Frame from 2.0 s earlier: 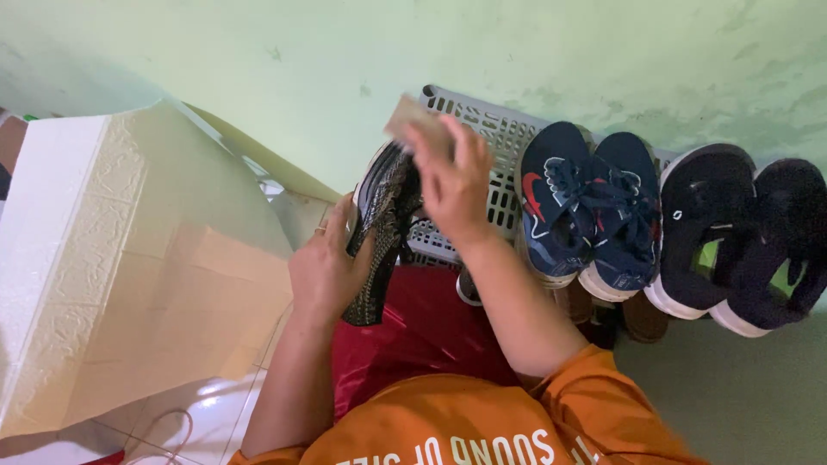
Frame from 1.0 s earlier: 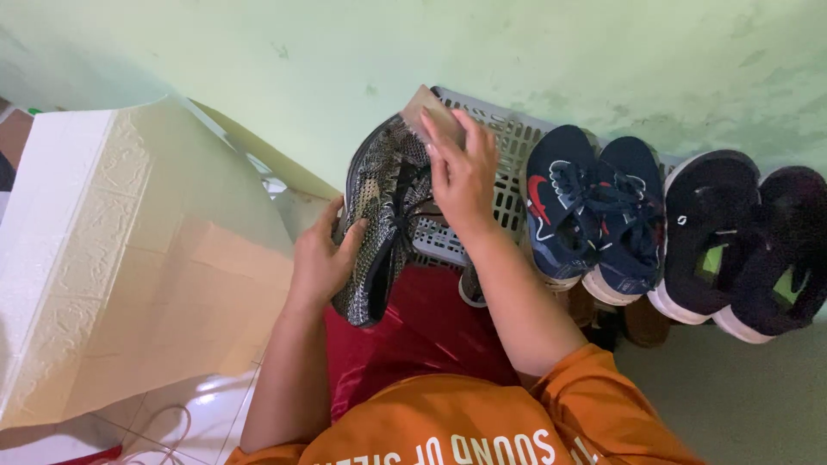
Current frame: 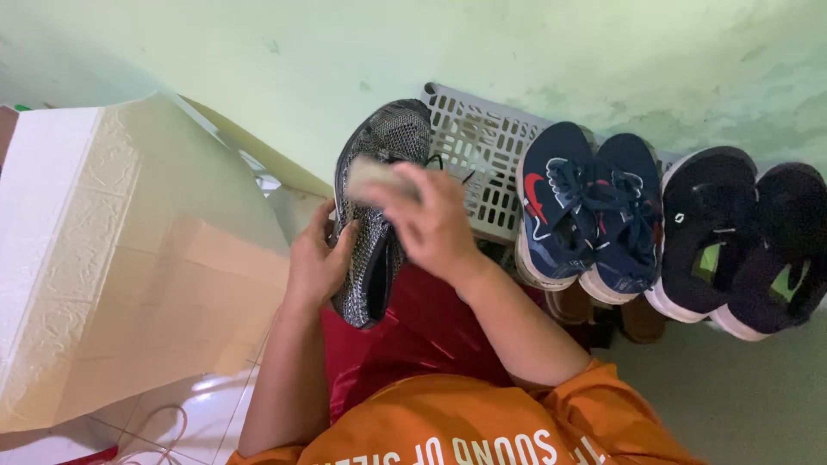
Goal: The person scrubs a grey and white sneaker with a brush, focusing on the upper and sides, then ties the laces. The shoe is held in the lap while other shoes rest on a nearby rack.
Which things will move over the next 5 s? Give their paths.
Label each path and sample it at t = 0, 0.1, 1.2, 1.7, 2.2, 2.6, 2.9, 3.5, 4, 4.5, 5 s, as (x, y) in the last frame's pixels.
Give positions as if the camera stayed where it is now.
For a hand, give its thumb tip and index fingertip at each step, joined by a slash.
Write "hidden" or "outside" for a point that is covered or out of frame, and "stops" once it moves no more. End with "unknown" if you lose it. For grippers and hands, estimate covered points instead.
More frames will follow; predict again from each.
grey and white knit sneaker: (375, 217) (373, 220) (380, 214) (391, 221) (387, 231) (385, 223) (399, 140) (357, 185) (391, 177) (378, 203) (369, 211)
wooden scrub brush: (381, 181) (373, 188) (417, 135) (432, 105) (387, 153) (444, 117) (517, 52) (380, 138) (321, 242) (440, 150) (373, 181)
left hand: (353, 229)/(339, 204) (356, 231)/(341, 205) (365, 180)/(352, 148) (379, 194)/(361, 155) (377, 208)/(361, 180) (373, 219)/(361, 174) (347, 178)/(315, 120) (385, 183)/(340, 147) (345, 239)/(341, 208) (333, 252)/(336, 206) (328, 254)/(329, 208)
right hand: (387, 205)/(369, 187) (381, 205)/(361, 191) (417, 160)/(405, 133) (432, 131)/(423, 101) (394, 177)/(373, 158) (457, 135)/(454, 96) (533, 87)/outside (404, 178)/(376, 135) (338, 256)/(305, 255) (446, 173)/(430, 147) (383, 203)/(359, 185)

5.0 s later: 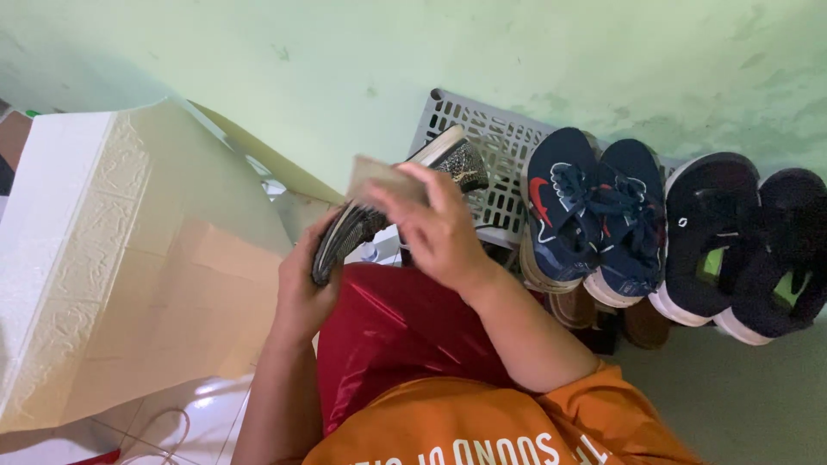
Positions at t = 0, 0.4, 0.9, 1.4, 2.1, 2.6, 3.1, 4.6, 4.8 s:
grey and white knit sneaker: (380, 214) (393, 200) (397, 172) (383, 194) (381, 199) (374, 218) (394, 203) (374, 198) (372, 199)
wooden scrub brush: (385, 185) (459, 140) (366, 202) (463, 140) (441, 150) (387, 188) (477, 141) (449, 148) (459, 135)
left hand: (339, 257)/(341, 211) (336, 252)/(336, 211) (342, 248)/(315, 190) (335, 248)/(311, 196) (326, 253)/(316, 205) (325, 251)/(334, 217) (321, 249)/(329, 213) (312, 245)/(298, 201) (313, 242)/(294, 196)
right hand: (394, 206)/(372, 188) (459, 161)/(447, 137) (371, 222)/(355, 206) (462, 163)/(453, 133) (445, 170)/(424, 150) (398, 214)/(372, 190) (480, 166)/(465, 135) (450, 171)/(435, 148) (459, 156)/(448, 132)

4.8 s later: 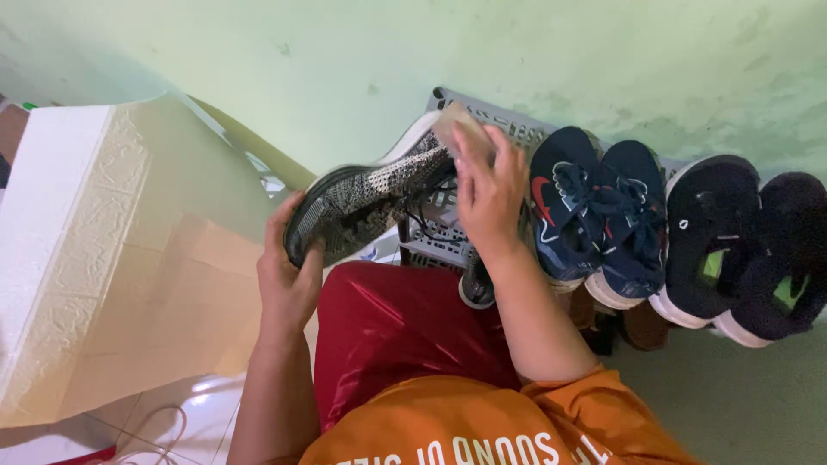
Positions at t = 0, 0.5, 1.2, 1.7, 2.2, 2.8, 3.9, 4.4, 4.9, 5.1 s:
grey and white knit sneaker: (375, 196) (373, 208) (377, 207) (383, 204) (377, 208) (395, 198) (401, 189) (408, 191) (412, 181) (418, 178)
wooden scrub brush: (463, 133) (379, 180) (393, 169) (443, 143) (384, 176) (447, 147) (435, 153) (443, 146) (475, 126) (491, 118)
left hand: (315, 239)/(296, 192) (316, 240)/(297, 199) (329, 245)/(309, 200) (328, 245)/(311, 199) (341, 246)/(346, 212) (326, 252)/(331, 203) (379, 214)/(362, 191) (372, 212)/(365, 194) (373, 220)/(366, 185) (374, 220)/(367, 184)
right hand: (462, 154)/(452, 129) (388, 199)/(364, 181) (400, 187)/(375, 170) (443, 164)/(425, 141) (392, 197)/(371, 182) (449, 173)/(433, 142) (442, 173)/(428, 151) (443, 167)/(424, 144) (475, 147)/(465, 119) (501, 136)/(502, 98)

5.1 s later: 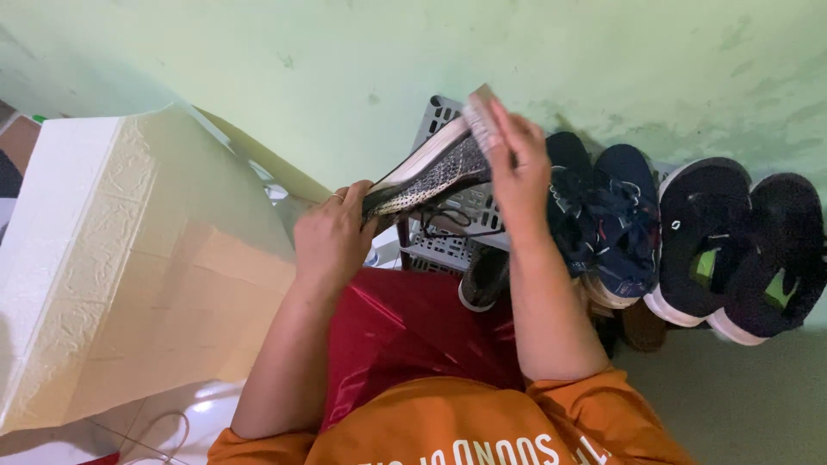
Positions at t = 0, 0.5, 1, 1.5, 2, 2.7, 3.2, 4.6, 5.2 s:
grey and white knit sneaker: (416, 181) (448, 102) (412, 141) (406, 189) (433, 155) (377, 169) (390, 174) (397, 163) (419, 140)
wooden scrub brush: (485, 121) (525, 9) (422, 46) (393, 139) (380, 187) (424, 131) (422, 136) (440, 128) (369, 176)
left hand: (374, 222)/(367, 187) (419, 171)/(392, 132) (443, 165)/(423, 124) (401, 238)/(345, 126) (375, 221)/(346, 159) (341, 199)/(291, 165) (348, 205)/(312, 179) (384, 211)/(349, 148) (401, 201)/(356, 131)
right hand: (495, 139)/(495, 102) (541, 40)/outside (440, 92)/(430, 32) (404, 169)/(379, 141) (396, 208)/(364, 192) (433, 156)/(411, 140) (424, 156)/(404, 132) (451, 144)/(443, 115) (372, 200)/(345, 184)

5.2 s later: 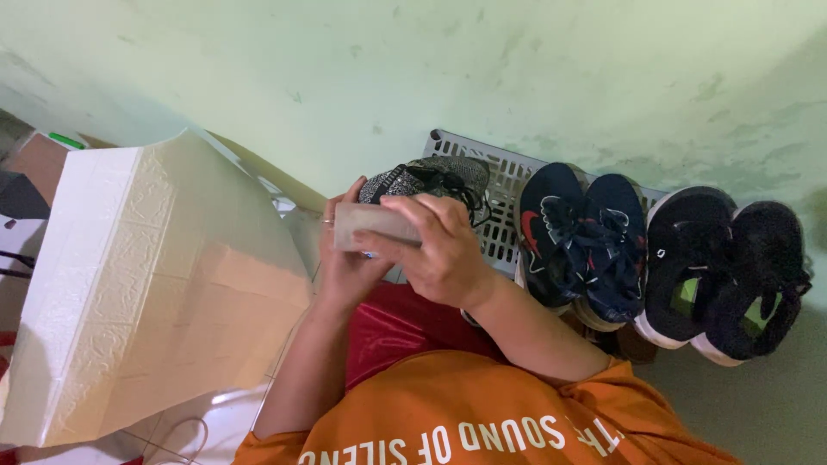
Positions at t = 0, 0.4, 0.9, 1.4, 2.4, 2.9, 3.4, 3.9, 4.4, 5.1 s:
grey and white knit sneaker: (420, 183) (400, 206) (413, 186) (391, 198) (398, 205) (397, 192) (396, 214) (413, 218) (400, 227) (407, 232)
wooden scrub brush: (375, 227) (432, 168) (404, 207) (424, 191) (443, 187) (406, 217) (477, 162) (383, 217) (454, 169) (448, 158)
left hand: (404, 238)/(362, 178) (390, 238)/(348, 187) (387, 239)/(346, 200) (375, 236)/(343, 216) (374, 237)/(350, 224) (343, 223)/(325, 210) (350, 240)/(338, 227) (368, 273)/(366, 259) (368, 270)/(361, 259) (385, 294)/(386, 286)
right hand: (378, 248)/(354, 237) (435, 192)/(419, 167) (409, 229)/(389, 211) (432, 209)/(417, 192) (444, 208)/(430, 185) (407, 231)/(389, 216) (474, 186)/(464, 156) (393, 230)/(373, 221) (456, 192)/(442, 166) (456, 178)/(441, 151)

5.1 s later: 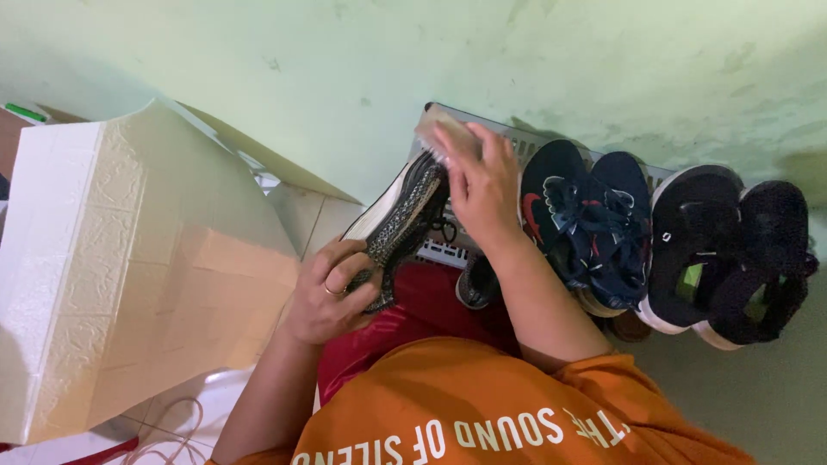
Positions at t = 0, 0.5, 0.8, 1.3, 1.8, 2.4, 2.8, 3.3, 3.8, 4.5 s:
grey and white knit sneaker: (403, 220) (388, 234) (387, 224) (379, 213) (378, 211) (375, 194) (371, 208) (385, 202) (385, 220) (368, 222)
wooden scrub brush: (447, 136) (384, 181) (403, 152) (415, 156) (425, 150) (369, 217) (431, 153) (364, 235) (460, 151) (405, 196)
left hand: (381, 289)/(381, 278) (370, 294)/(367, 285) (366, 292)/(362, 280) (352, 275)/(345, 266) (349, 271)/(343, 265) (328, 258)/(321, 234) (321, 255)/(315, 230) (292, 247)/(312, 246) (303, 246)/(316, 246) (289, 251)/(298, 247)
right hand: (455, 157)/(440, 128) (391, 198)/(374, 173) (408, 170)/(394, 147) (425, 176)/(411, 159) (426, 166)/(410, 142) (379, 232)/(360, 221) (433, 175)/(419, 153) (377, 244)/(347, 235) (465, 175)/(446, 150) (411, 206)/(387, 192)

